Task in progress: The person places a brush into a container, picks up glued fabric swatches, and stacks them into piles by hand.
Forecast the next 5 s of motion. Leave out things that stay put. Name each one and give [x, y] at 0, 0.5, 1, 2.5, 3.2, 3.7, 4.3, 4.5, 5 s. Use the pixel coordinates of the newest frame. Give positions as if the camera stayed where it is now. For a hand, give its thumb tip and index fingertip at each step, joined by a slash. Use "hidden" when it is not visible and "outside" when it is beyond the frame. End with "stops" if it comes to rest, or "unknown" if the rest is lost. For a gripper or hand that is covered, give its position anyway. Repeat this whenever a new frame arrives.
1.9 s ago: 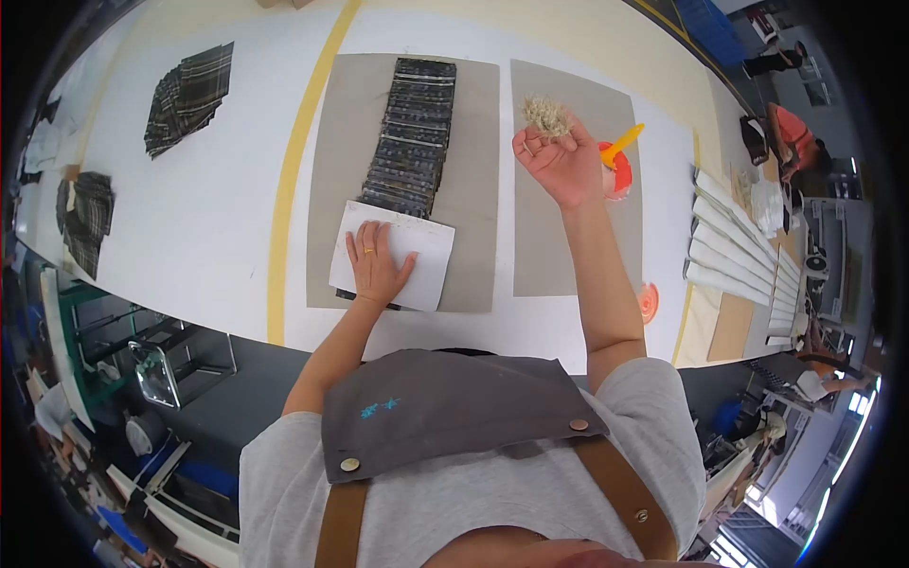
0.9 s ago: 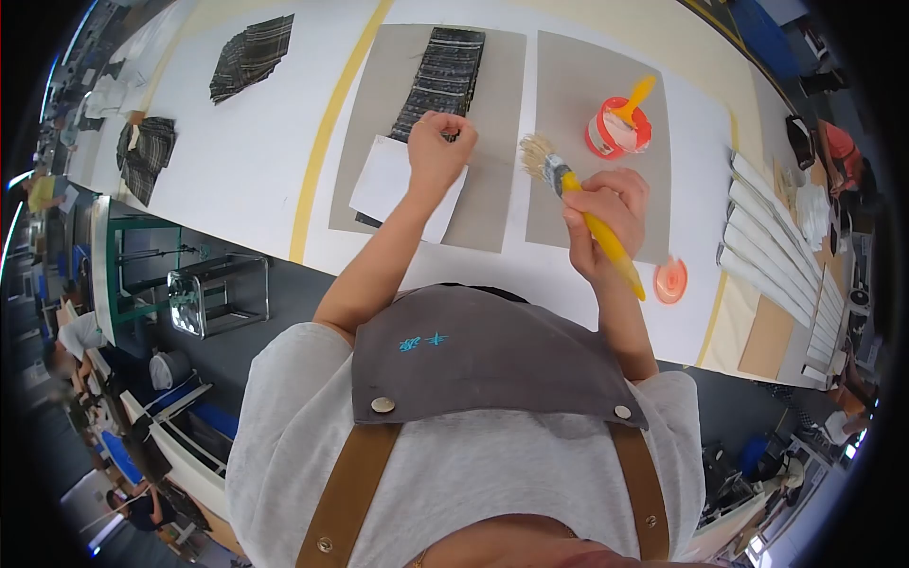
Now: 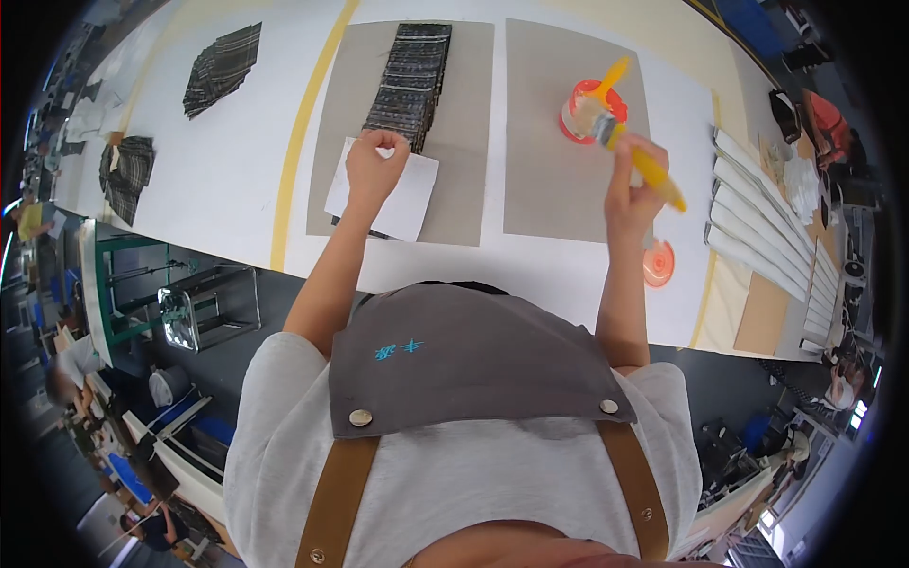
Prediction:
yellow-handled glue brush: [632, 153] [610, 114] [612, 126] stops
white paper sheet: [386, 192] [386, 192] [386, 192] [491, 190] [495, 181] stops
row of glued plaid swatches: [396, 116] [396, 116] [396, 116] [396, 116] [396, 116] [396, 116] [396, 116] [373, 162] [360, 145]
left hand: [400, 140]/[397, 143] [367, 234]/[369, 242] [347, 274]/[348, 278] [273, 348]/[272, 346] [284, 204]/[290, 198] [305, 148]/[314, 150] [351, 182]/[354, 179] [379, 172]/[369, 152] [394, 170]/[386, 155]
right hand: [615, 143]/[623, 139] [610, 108]/[614, 113] [513, 182]/[533, 160] [446, 208]/[457, 196] [412, 144]/[436, 138] [324, 155]/[325, 153] [439, 258]/[450, 256] [424, 156]/[439, 155] [363, 134]/[375, 127]

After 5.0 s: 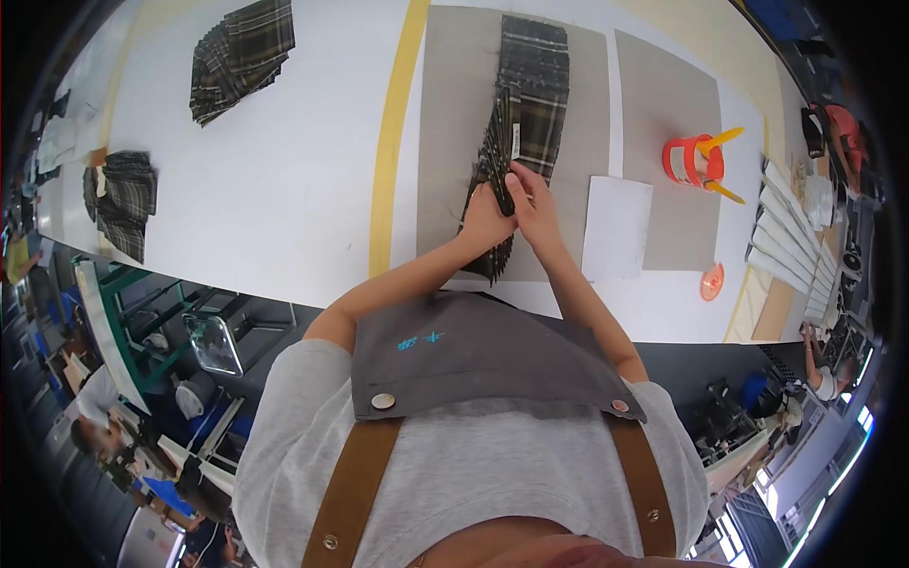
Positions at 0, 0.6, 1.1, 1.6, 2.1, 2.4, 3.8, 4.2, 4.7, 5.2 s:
row of glued plaid swatches: [493, 185] [447, 173] [345, 214] [167, 305] [109, 241] [118, 229] [123, 234] stops
row of glued plaid swatches: [535, 97] [535, 97] [535, 97] [535, 97] [535, 97] [535, 97] [616, 69] hidden [154, 216] [131, 198]
large gray cardboard sheet: [517, 139] [517, 139] [517, 139] [517, 139] [517, 139] [517, 139] [524, 129] [534, 97] hidden hidden
left hand: [524, 210]/[506, 186] [447, 185]/[445, 182] [319, 237]/[329, 228] [144, 318]/[152, 314] [106, 238]/[106, 261] [128, 216]/[123, 237] [455, 248]/[469, 192] [474, 208]/[470, 181] [204, 285]/[205, 283] [166, 310]/[171, 310]
right hand: [508, 178]/[512, 164] [537, 101]/[572, 93] [538, 98]/[566, 89] [558, 123]/[574, 118] [365, 182]/[379, 164] [410, 189]/[425, 171] [654, 26]/[630, 29] unknown

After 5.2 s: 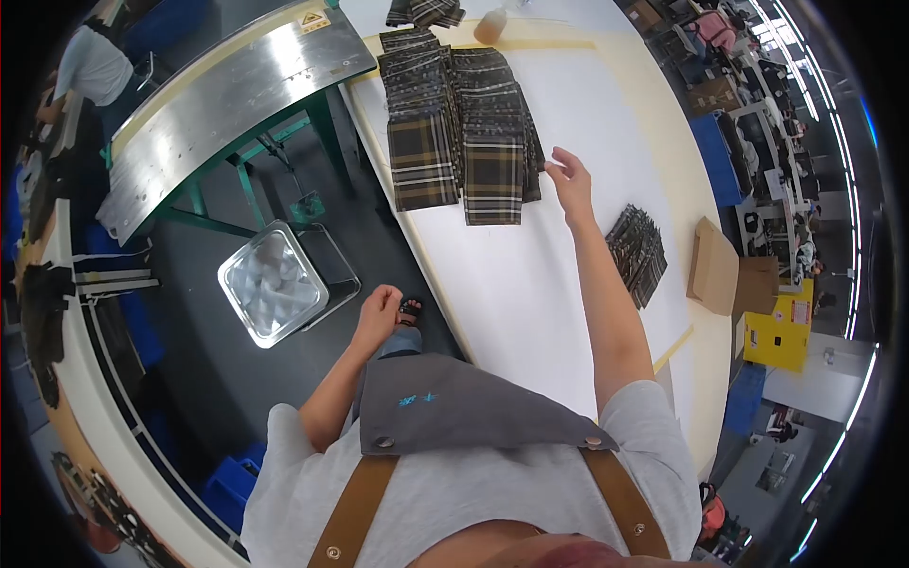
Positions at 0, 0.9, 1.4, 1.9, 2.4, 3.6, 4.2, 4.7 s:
white paper sheet: [610, 495] [610, 495] [610, 495] [610, 495] [603, 492] [605, 515] stops
loose stack of plaid swatches: [636, 250] [636, 250] [636, 250] [636, 250] [636, 250] [636, 250] [625, 258] [665, 362]
left hand: [398, 292]/[401, 299] [641, 473]/[614, 483] [573, 543]/[561, 543] [568, 494]/[579, 484] [565, 474]/[579, 470] [655, 276]/[647, 243] [645, 261]/[643, 253] [665, 362]/[654, 347]
right hand: [544, 163]/[556, 148] [625, 490]/[641, 475] [575, 542]/[577, 535] [577, 512]/[581, 510] [591, 501]/[587, 516] [613, 428]/[629, 420] stops

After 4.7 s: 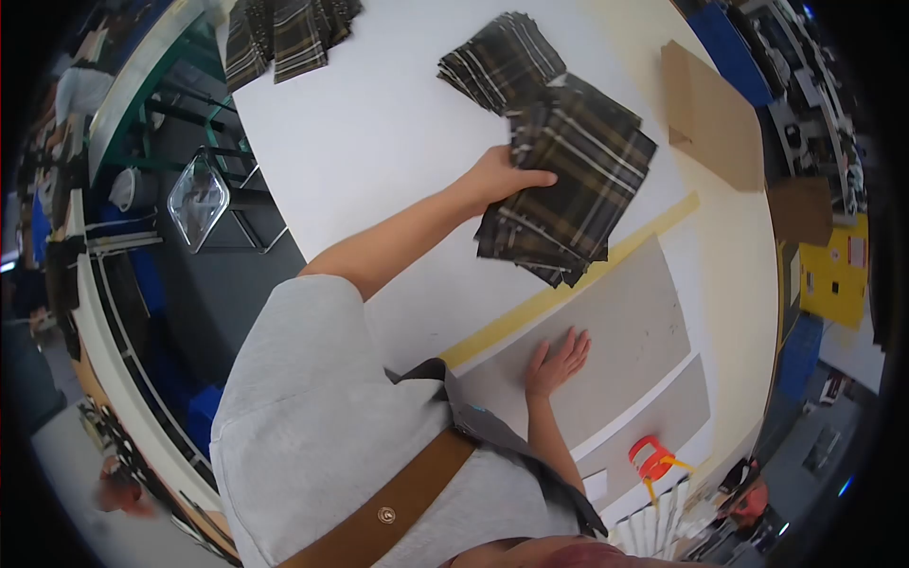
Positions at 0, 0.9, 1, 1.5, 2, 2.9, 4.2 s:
loose stack of plaid swatches: [565, 185] [475, 270] stops
left hand: [556, 178]/[544, 165] [471, 251]/[434, 226] [470, 252]/[436, 227] [575, 471]/[579, 463] [569, 506]/[563, 503] [552, 532]/[549, 525] [560, 532]/[593, 526]
right hand: [545, 341]/[575, 329] [542, 367]/[563, 351] [532, 392]/[550, 376] [588, 481]/[601, 454] [562, 506]/[592, 501] [554, 526]/[553, 520] [553, 532]/[547, 521]

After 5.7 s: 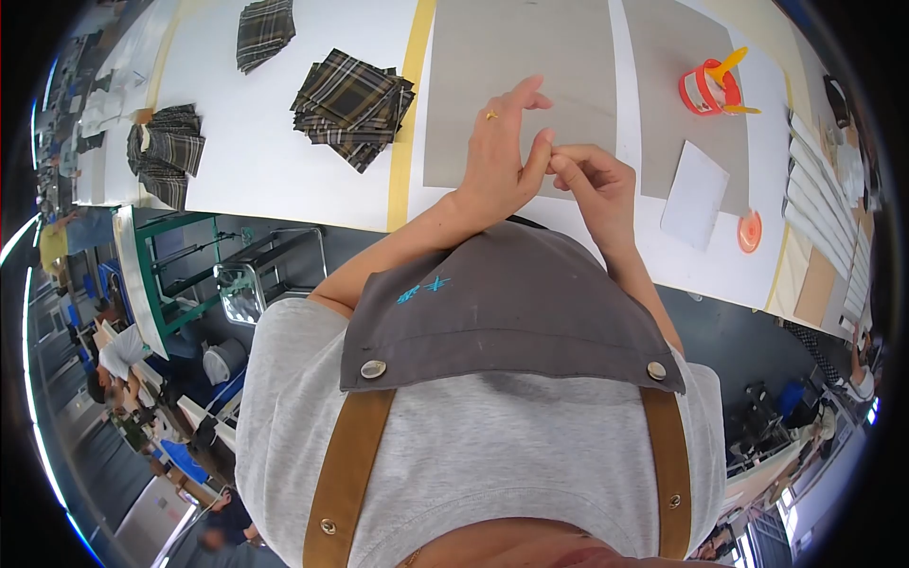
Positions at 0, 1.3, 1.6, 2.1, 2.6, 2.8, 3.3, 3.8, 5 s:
single plaid swatch: [348, 89] [348, 89] [354, 88] [457, 52] [501, 4] [505, 8] [513, 4] stops
single plaid swatch: hidden hidden hidden [343, 98] [343, 98] [343, 98] [343, 98] [347, 89] outside
left hand: [545, 134]/[539, 79] [363, 97]/[352, 96] [320, 89]/[297, 97] [429, 34]/[436, 31] outside outside [405, 14]/[392, 4] [319, 79]/[308, 75] outside
right hand: [558, 157]/[548, 153] [602, 239]/[598, 241] [570, 215]/[574, 226] [476, 76]/[487, 63] outside outside outside [425, 67]/[421, 54] outside

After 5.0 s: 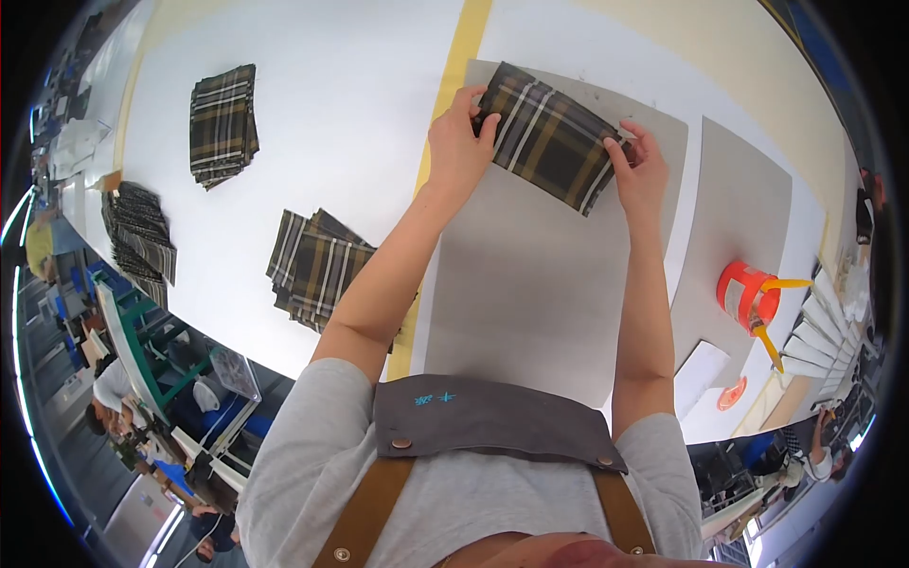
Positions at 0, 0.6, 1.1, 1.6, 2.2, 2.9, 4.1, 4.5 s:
single plaid swatch: [327, 273] [327, 273] [327, 273] [327, 273] [327, 273] [368, 306] [552, 153] [546, 152]
left hand: [493, 114]/[485, 101] [496, 114]/[490, 103] [493, 113]/[488, 105] [494, 116]/[497, 106] [433, 138]/[422, 127] [377, 324]/[360, 271] [505, 121]/[502, 111] [504, 121]/[503, 112]
right hand: [607, 142]/[620, 127] [601, 138]/[619, 122] [600, 138]/[617, 122] [601, 138]/[620, 124] [584, 154]/[595, 138] [435, 305]/[440, 235] [605, 161]/[622, 139] [600, 169]/[609, 154]

